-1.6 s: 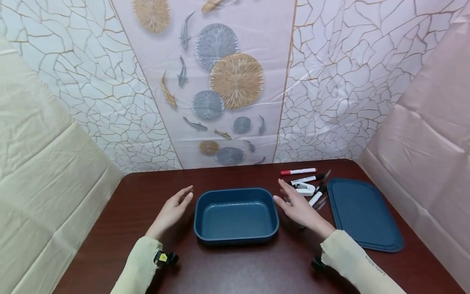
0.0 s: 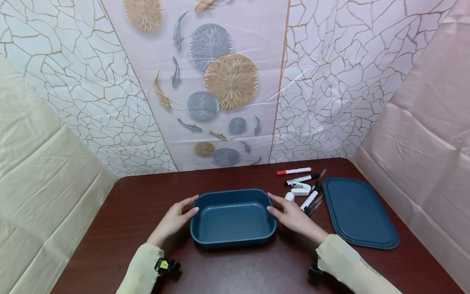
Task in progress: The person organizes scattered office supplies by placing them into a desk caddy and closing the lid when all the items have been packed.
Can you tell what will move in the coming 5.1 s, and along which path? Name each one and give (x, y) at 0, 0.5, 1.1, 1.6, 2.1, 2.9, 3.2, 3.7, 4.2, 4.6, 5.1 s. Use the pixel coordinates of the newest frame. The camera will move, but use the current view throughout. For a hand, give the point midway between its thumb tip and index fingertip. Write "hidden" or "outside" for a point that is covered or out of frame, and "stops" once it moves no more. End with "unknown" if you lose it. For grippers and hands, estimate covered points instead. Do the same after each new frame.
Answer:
small white stapler: (289, 198) (289, 198) (289, 198) (289, 198) (289, 198) (287, 203) (287, 203) (286, 202) (285, 198) (290, 175) (292, 140)
right hand: (272, 199) (278, 185) (283, 172) (286, 178) (289, 187) (288, 197) (287, 198) (287, 197) (286, 193) (291, 172) (294, 139)

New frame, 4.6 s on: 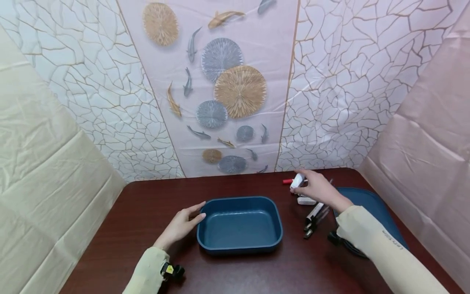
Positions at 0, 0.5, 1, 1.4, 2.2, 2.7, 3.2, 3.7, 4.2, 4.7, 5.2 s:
small white stapler: (297, 181) (299, 147) (276, 146) (245, 141) (221, 154) (219, 171) (216, 191) (214, 204) (214, 211) (215, 218) (216, 221)
left hand: (211, 207) (211, 207) (212, 207) (211, 207) (209, 215) stops
right hand: (297, 179) (301, 147) (277, 146) (246, 141) (222, 153) (220, 171) (217, 191) (215, 203) (215, 211) (215, 218) (217, 221)

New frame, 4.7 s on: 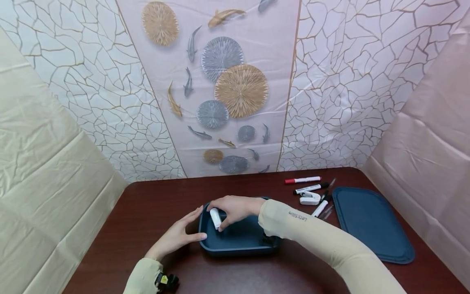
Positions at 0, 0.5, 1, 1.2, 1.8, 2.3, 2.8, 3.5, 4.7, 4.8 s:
right hand: (217, 218) (218, 222) (220, 225) (219, 225) (219, 221) (218, 209) (223, 200) (253, 175) (304, 170) (305, 172)

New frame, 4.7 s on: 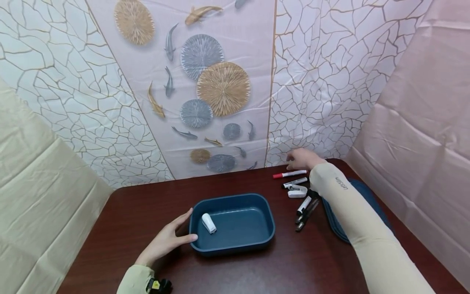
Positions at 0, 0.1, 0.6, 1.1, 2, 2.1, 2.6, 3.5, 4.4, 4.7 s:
red-capped white marker: (290, 174) (290, 174) (290, 174) (285, 172) (284, 174) (284, 174) (287, 175) (286, 171) (286, 160) (286, 154)
right hand: (291, 164) (291, 167) (291, 171) (290, 171) (289, 177) (289, 177) (289, 178) (287, 172) (285, 160) (286, 154)

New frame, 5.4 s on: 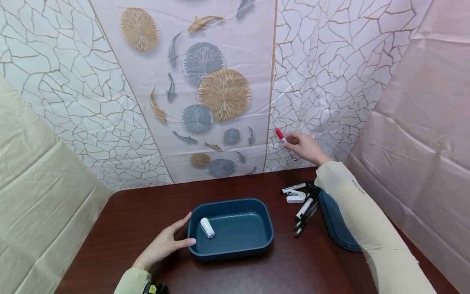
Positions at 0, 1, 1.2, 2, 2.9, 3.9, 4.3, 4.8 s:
red-capped white marker: (286, 144) (279, 137) (274, 138) (250, 149) (238, 167) (226, 192) (226, 198) (227, 202)
right hand: (288, 143) (282, 135) (277, 136) (251, 149) (240, 168) (227, 192) (226, 199) (228, 203)

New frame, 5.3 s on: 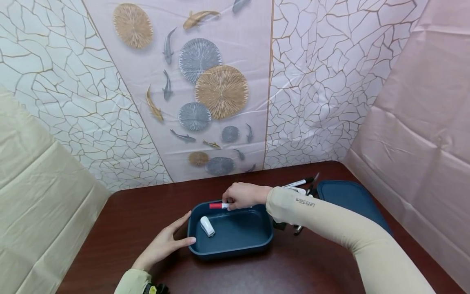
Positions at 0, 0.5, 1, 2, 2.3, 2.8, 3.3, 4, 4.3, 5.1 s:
red-capped white marker: (231, 206) (232, 207) (235, 211) (238, 215) stops
right hand: (231, 206) (232, 208) (235, 211) (237, 215) (236, 215) (236, 216) (236, 216) (229, 205) (225, 200) (248, 180)

